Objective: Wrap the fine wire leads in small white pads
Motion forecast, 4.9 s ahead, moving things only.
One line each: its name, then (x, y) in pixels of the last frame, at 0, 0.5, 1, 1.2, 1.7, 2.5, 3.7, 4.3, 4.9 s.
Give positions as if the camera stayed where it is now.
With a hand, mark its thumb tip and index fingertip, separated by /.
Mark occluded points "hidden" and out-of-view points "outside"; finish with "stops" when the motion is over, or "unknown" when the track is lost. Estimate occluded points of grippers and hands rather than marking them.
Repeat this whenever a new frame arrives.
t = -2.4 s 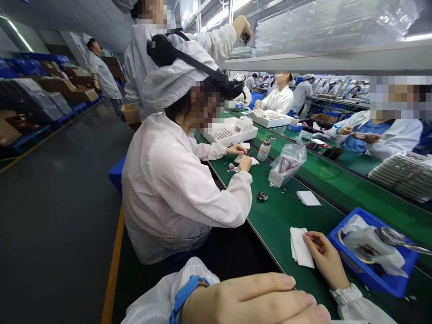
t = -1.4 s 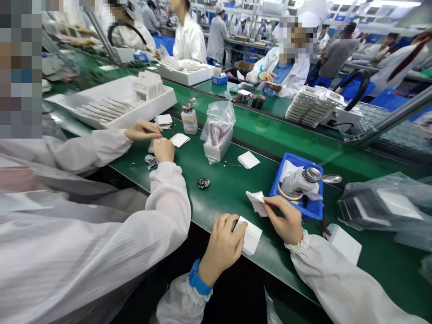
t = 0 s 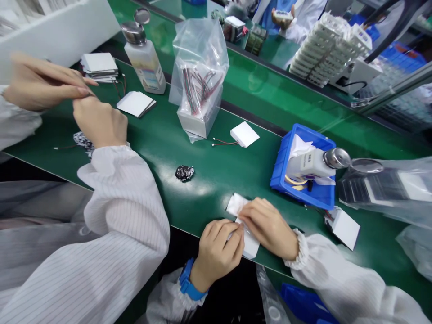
folded white wipe: (238, 206) (263, 211) (265, 213) (264, 209) (252, 203) (258, 204) hidden (255, 202) (255, 202)
white square pad with wire leads: (248, 240) (248, 233) (245, 234) (246, 233) (246, 230) (244, 229) (239, 206) (247, 129) (247, 130)
left hand: (239, 229)/(245, 229) (238, 229)/(244, 230) (239, 230)/(245, 230) (239, 229)/(246, 230) (239, 230)/(245, 231) (237, 232)/(244, 231) (229, 265)/(236, 246) (218, 282)/(220, 260) (239, 254)/(248, 237)
right hand: (241, 214)/(238, 215) (269, 222)/(266, 224) (270, 227)/(267, 228) (270, 222)/(268, 224) (259, 216)/(257, 219) (267, 198)/(263, 198) (261, 224)/(254, 207) (253, 161)/(250, 151) (344, 248)/(352, 234)

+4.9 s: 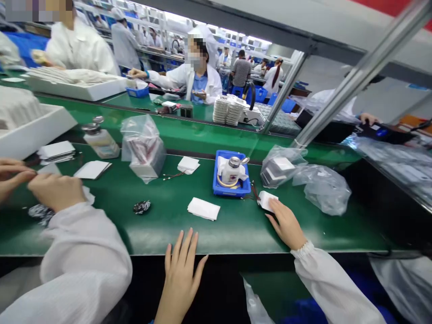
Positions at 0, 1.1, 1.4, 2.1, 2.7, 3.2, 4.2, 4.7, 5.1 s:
white square pad with wire leads: (268, 201) (206, 275) (186, 254) (207, 273) (221, 285) (208, 302) (179, 218) (183, 222) (185, 225)
left hand: (199, 255)/(198, 233) (188, 254)/(212, 253) (181, 256)/(186, 240) (194, 247)/(205, 241) (222, 291)/(216, 266) (208, 299)/(207, 307) (173, 244)/(173, 254) unknown
right hand: (269, 214)/(266, 202) (224, 302)/(213, 291) (206, 218)/(196, 212) (188, 229)/(181, 233) (224, 280)/(223, 276) (211, 303)/(204, 301) outside unknown

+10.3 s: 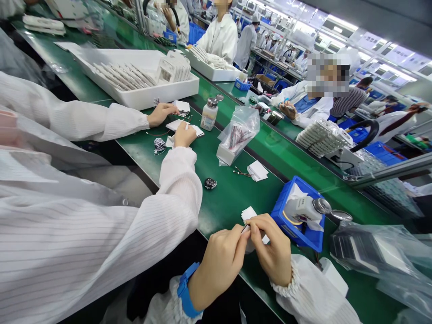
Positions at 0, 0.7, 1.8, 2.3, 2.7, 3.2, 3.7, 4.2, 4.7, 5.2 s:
white square pad with wire leads: (248, 235) (248, 234) (257, 239) (258, 237) (257, 236) (257, 235) (255, 240) (246, 223) (245, 220) (254, 285)
left hand: (244, 230)/(245, 244) (244, 229)/(244, 243) (249, 239)/(261, 238) (252, 240)/(260, 236) (247, 237)/(259, 236) (248, 238)/(259, 235) (251, 241)/(259, 237) (235, 226)/(243, 227) (236, 225)/(241, 230) (232, 272)/(248, 273)
right hand: (251, 227)/(244, 225) (250, 228)/(242, 223) (259, 241)/(258, 246) (260, 236)/(259, 242) (253, 238)/(257, 242) (256, 237)/(257, 243) (271, 240)/(268, 248) (294, 222)/(293, 226) (305, 224)/(304, 225) (250, 205)/(250, 206)

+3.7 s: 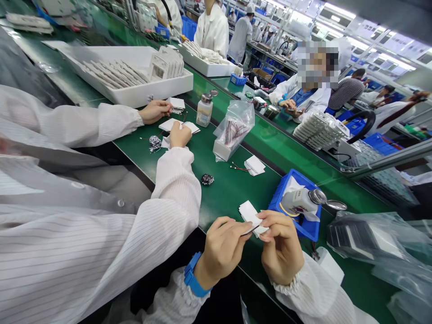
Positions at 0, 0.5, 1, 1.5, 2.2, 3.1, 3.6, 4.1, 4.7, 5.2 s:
white square pad with wire leads: (251, 230) (242, 215) (241, 212) (248, 271) (261, 265) (271, 261) hidden hidden (234, 235) (235, 235)
left hand: (247, 232)/(254, 228) (231, 218)/(239, 219) (232, 218)/(238, 222) (227, 260)/(243, 260) (159, 112)/(193, 125) (189, 110)/(197, 118) unknown
right hand: (266, 230)/(263, 238) (289, 212)/(288, 216) (298, 213)/(298, 215) (246, 198)/(246, 199) (204, 181)/(210, 179) (203, 183)/(210, 168) (203, 186)/(209, 165) (225, 182)/(229, 168) (231, 187)/(237, 178) (243, 216)/(234, 197)

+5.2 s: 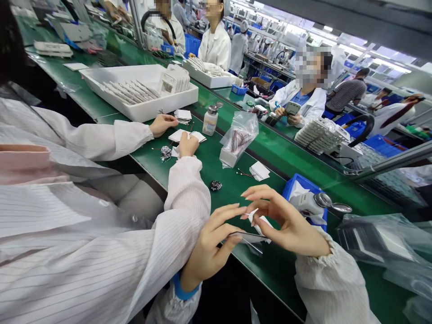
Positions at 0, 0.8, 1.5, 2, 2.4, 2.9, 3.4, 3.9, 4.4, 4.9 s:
white square pad with wire leads: (248, 238) (249, 231) (257, 242) (259, 246) (255, 240) (252, 237) (251, 237) (249, 233) (247, 224) (243, 218)
left hand: (242, 236)/(249, 236) (243, 234)/(258, 227) (249, 237)/(262, 233) (247, 236)/(259, 236) (245, 233)/(258, 234) (243, 229)/(255, 227) (240, 226)/(252, 229) (238, 228)/(249, 227) (241, 218)/(250, 219) (240, 212)/(248, 215)
right hand: (255, 219)/(246, 202) (264, 224)/(250, 216) (261, 219)/(249, 209) (255, 219)/(247, 213) (251, 221)/(245, 209) (249, 227)/(251, 223) (259, 229)/(254, 215) (258, 224)/(250, 220) (251, 202)/(250, 209) (244, 200)/(246, 203)

